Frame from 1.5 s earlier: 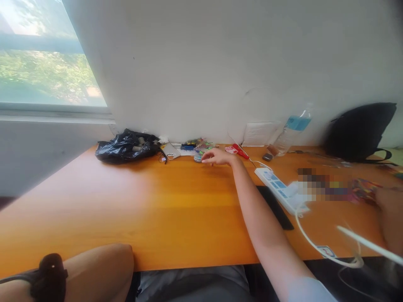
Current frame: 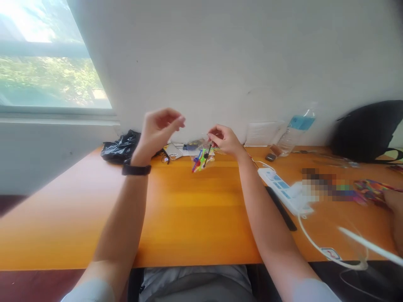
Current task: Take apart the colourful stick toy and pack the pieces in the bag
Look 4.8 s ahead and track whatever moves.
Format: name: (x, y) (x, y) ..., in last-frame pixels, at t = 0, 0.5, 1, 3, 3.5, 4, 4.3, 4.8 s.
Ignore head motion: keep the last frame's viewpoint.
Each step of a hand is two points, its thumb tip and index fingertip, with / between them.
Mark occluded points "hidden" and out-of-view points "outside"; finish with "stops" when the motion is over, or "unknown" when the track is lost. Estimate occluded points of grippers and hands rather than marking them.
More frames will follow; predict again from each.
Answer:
clear plastic bag: (202, 154) (204, 140) (192, 167) (156, 179) (156, 179) (156, 179) (156, 179) (171, 169)
colourful stick toy: (200, 159) (200, 141) (190, 166) (192, 182) stops
white toy stick: hidden hidden hidden (189, 180) (191, 175) (186, 151) (167, 141) (169, 140)
left hand: (187, 119)/(184, 121) (203, 151)/(199, 150) (187, 169)/(186, 169) (187, 173)/(189, 173) (191, 172)/(189, 174) (183, 153)/(184, 153) (166, 145)/(169, 146) (161, 128)/(159, 139)
right hand: (207, 134)/(209, 135) (216, 119)/(218, 123) (206, 172)/(208, 170) unknown

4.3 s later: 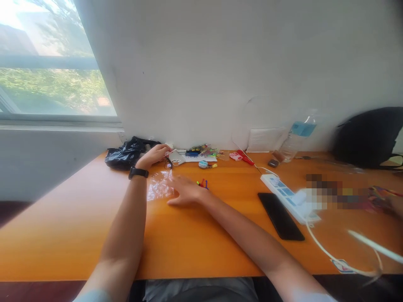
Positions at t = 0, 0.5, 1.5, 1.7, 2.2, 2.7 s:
clear plastic bag: (161, 185) (179, 178) hidden hidden hidden hidden
white toy stick: (171, 148) (172, 147) (175, 147) (186, 156) (182, 179) (185, 182)
orange toy stick: (189, 194) (189, 194) (189, 195) (196, 183) hidden hidden
left hand: (170, 152)/(172, 153) (166, 136)/(164, 147) (177, 146)/(176, 149) (189, 155)/(187, 158) (183, 180)/(183, 178) (185, 183)/(183, 180)
right hand: (168, 201)/(167, 190) (180, 165)/(180, 164) (186, 195)/(188, 185) (200, 195)/(198, 188) (182, 176)/(181, 174) (182, 181)/(183, 178)

